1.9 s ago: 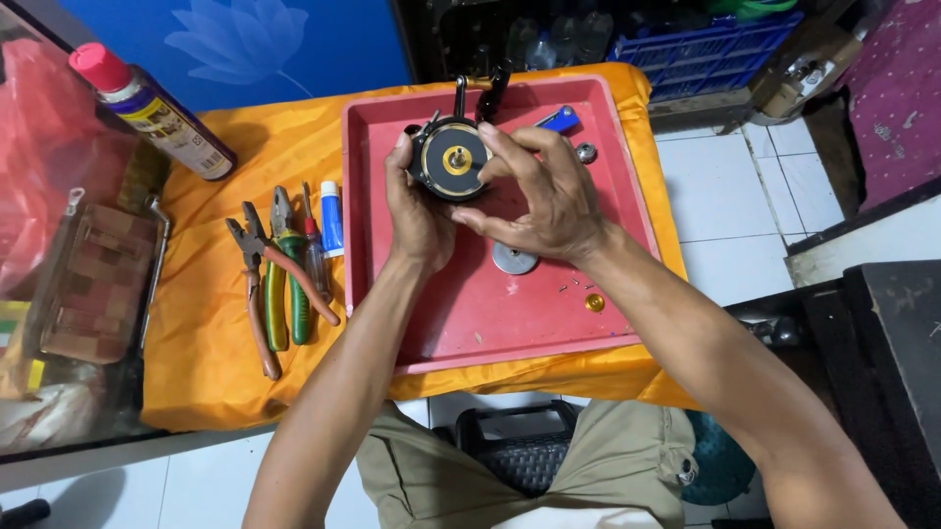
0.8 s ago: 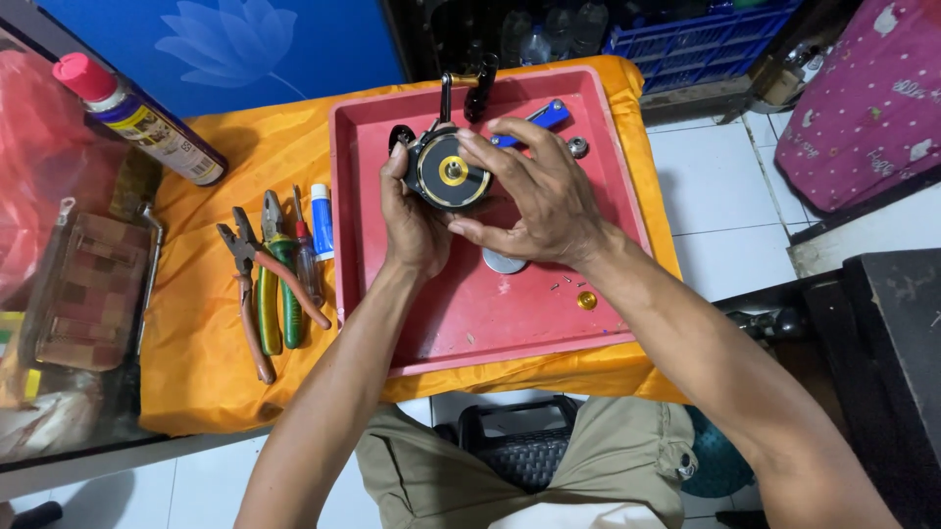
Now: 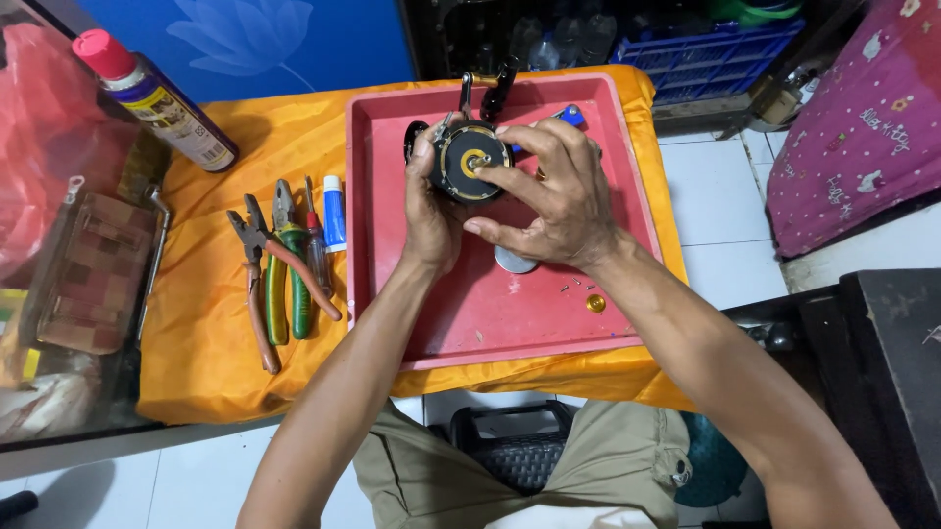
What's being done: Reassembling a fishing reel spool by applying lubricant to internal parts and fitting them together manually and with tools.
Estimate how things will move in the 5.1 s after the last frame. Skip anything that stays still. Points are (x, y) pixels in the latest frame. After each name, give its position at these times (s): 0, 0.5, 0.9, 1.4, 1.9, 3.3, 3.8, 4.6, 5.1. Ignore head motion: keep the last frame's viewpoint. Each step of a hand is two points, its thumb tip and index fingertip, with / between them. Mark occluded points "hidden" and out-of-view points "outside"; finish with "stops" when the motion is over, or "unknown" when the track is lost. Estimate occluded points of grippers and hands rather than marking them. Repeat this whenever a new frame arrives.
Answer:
black and gold fishing reel body with spool: (469, 162) (463, 155) (461, 153) (462, 163) (454, 171) (453, 165) (460, 170) (470, 159) (494, 147)
left hand: (423, 144)/(453, 117) (423, 148)/(432, 113) (408, 140)/(437, 113) (410, 149)/(437, 120) (403, 154)/(441, 122) (404, 147)/(460, 119) (408, 144)/(442, 126) (412, 150)/(444, 116) (439, 145)/(463, 106)
right hand: (469, 222)/(479, 172) (468, 218)/(471, 167) (474, 215)/(483, 154) (468, 218)/(502, 130) (472, 221)/(541, 113) (527, 150)/(543, 143) (463, 237)/(500, 135) (466, 212)/(523, 96) (510, 169)/(560, 75)

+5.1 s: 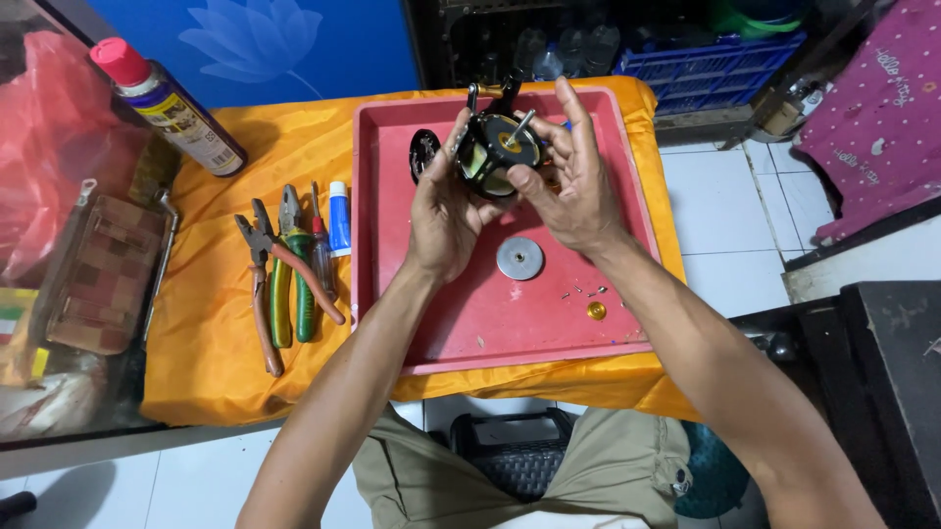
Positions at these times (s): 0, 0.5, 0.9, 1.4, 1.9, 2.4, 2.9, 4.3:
black and gold fishing reel body with spool: (497, 153) (489, 154) (488, 173) (514, 173) (528, 185) stops
left hand: (443, 151)/(467, 113) (424, 150)/(473, 120) (411, 148)/(491, 132) (455, 150)/(501, 123) (500, 197)/(539, 179) (520, 213)/(530, 162) (518, 198)/(530, 162) (516, 203)/(517, 151)
right hand: (513, 174)/(562, 84) (501, 191)/(561, 82) (510, 199)/(540, 97) (580, 159)/(566, 71) (606, 124)/(578, 60) (610, 116)/(567, 62) (601, 120)/(559, 66) (652, 146)/(619, 51)

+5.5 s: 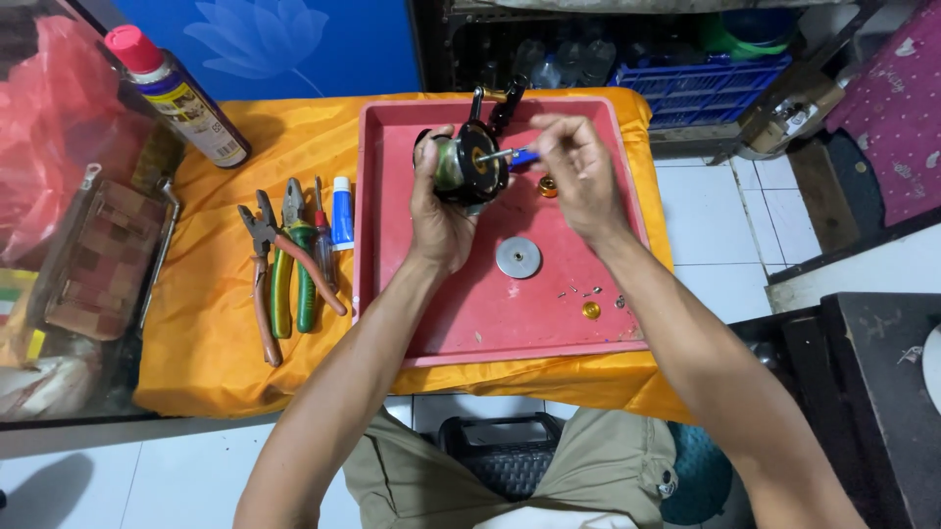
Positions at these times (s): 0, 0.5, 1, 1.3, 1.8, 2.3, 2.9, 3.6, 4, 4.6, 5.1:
left hand: (427, 142)/(447, 126) (443, 161)/(439, 109) (443, 125)/(494, 135) (418, 137)/(459, 120) (421, 139)/(450, 107) (421, 140)/(445, 106) (434, 142)/(466, 108) (441, 140)/(475, 109) (415, 135)/(457, 102) (416, 136)/(454, 101) (407, 135)/(446, 100)
right hand: (537, 145)/(544, 135) (487, 222)/(526, 106) (492, 226)/(533, 99) (479, 244)/(546, 110) (500, 212)/(573, 93) (511, 231)/(568, 100) (487, 238)/(565, 104) (487, 241)/(579, 106) (481, 266)/(572, 132) (476, 263)/(565, 134) (501, 216)/(515, 146)

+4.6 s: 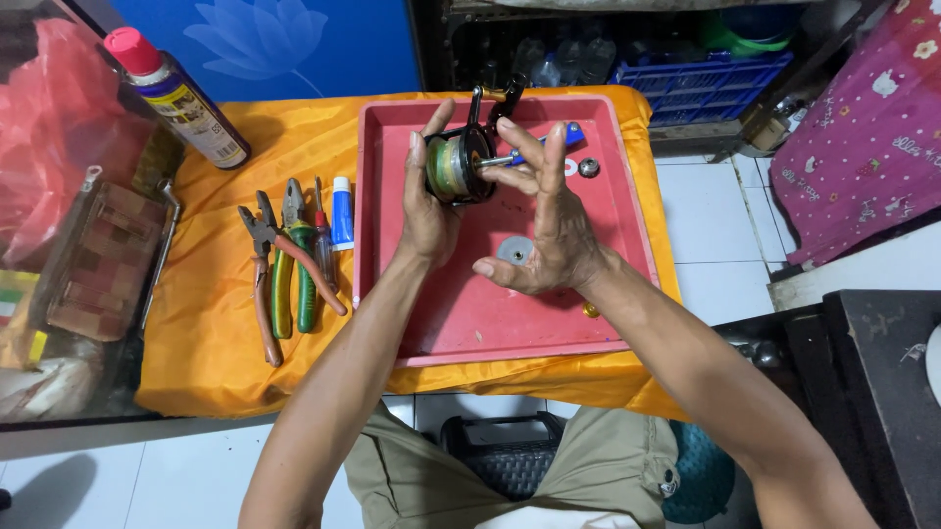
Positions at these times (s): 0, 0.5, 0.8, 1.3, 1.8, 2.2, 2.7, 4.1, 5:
black and gold fishing reel body with spool: (459, 166) (454, 163) (467, 172) (475, 178) (463, 171) (457, 168) (482, 190) (476, 184) (464, 171)
left hand: (416, 137)/(453, 103) (407, 137)/(445, 101) (419, 136)/(462, 106) (435, 137)/(484, 106) (417, 136)/(463, 101) (411, 136)/(451, 97) (452, 139)/(509, 133) (438, 145)/(479, 127) (417, 129)/(473, 156)
right hand: (475, 264)/(564, 134) (500, 217)/(514, 147) (499, 217)/(505, 162) (505, 214)/(498, 172) (515, 206)/(488, 169) (526, 193)/(483, 164) (506, 223)/(498, 193) (496, 217)/(488, 190) (498, 214)/(478, 179)

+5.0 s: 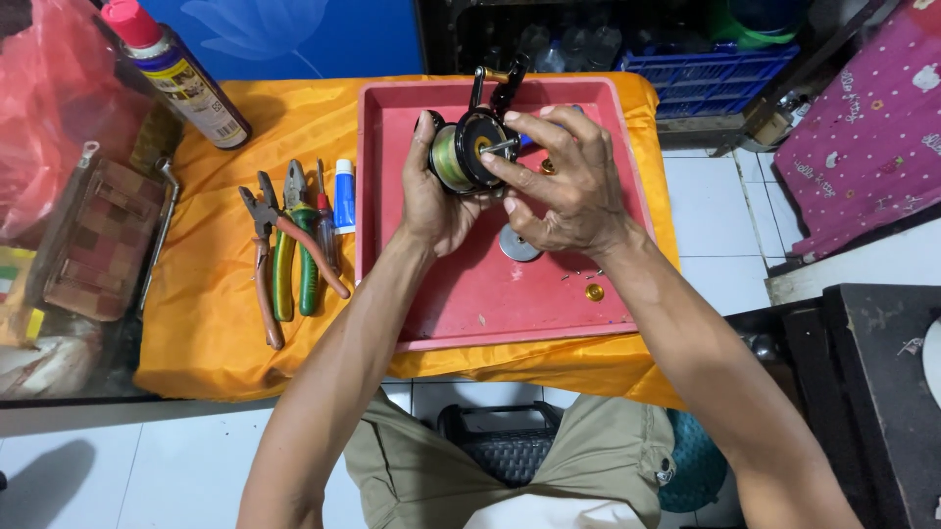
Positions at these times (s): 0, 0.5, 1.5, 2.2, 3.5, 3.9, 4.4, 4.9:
black and gold fishing reel body with spool: (470, 153) (476, 163) (450, 147) (438, 138) (471, 161) stops
left hand: (424, 108)/(480, 137) (423, 114)/(496, 105) (390, 112)/(479, 90) (380, 116)/(456, 93) (450, 142)/(463, 103) (455, 145)/(467, 106) (454, 143)/(474, 107) (454, 147)/(484, 105)
right hand: (506, 197)/(485, 160) (515, 199)/(501, 145) (550, 200)/(568, 116) (581, 104)/(575, 103) (515, 168)/(518, 168) (515, 171)/(510, 165) (513, 170)/(516, 165) (530, 173)/(519, 163)

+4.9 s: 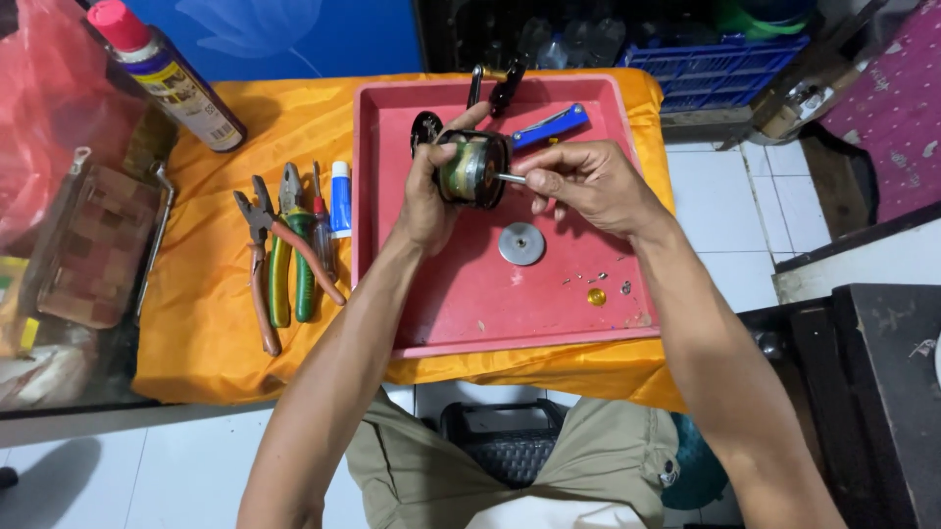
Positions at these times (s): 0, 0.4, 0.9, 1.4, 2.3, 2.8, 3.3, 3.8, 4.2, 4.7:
black and gold fishing reel body with spool: (470, 169) (470, 167) (469, 163) (468, 164) (463, 168) (434, 158) (437, 159) stops
left hand: (451, 151)/(482, 106) (450, 150)/(484, 102) (462, 134)/(471, 111) (461, 159)/(459, 110) (426, 127)/(468, 106) (360, 113)/(471, 92) (364, 114)/(475, 95) (369, 114)/(485, 100) (377, 116)/(484, 100) (370, 117)/(471, 96)
right hand: (530, 177)/(519, 167) (520, 179)/(508, 168) (516, 169)/(513, 154) (516, 168)/(508, 161) (501, 186)/(501, 161) (544, 145)/(552, 126) (540, 141)/(547, 124) (491, 234)/(534, 135) (472, 242)/(511, 138) (471, 245)/(516, 138)

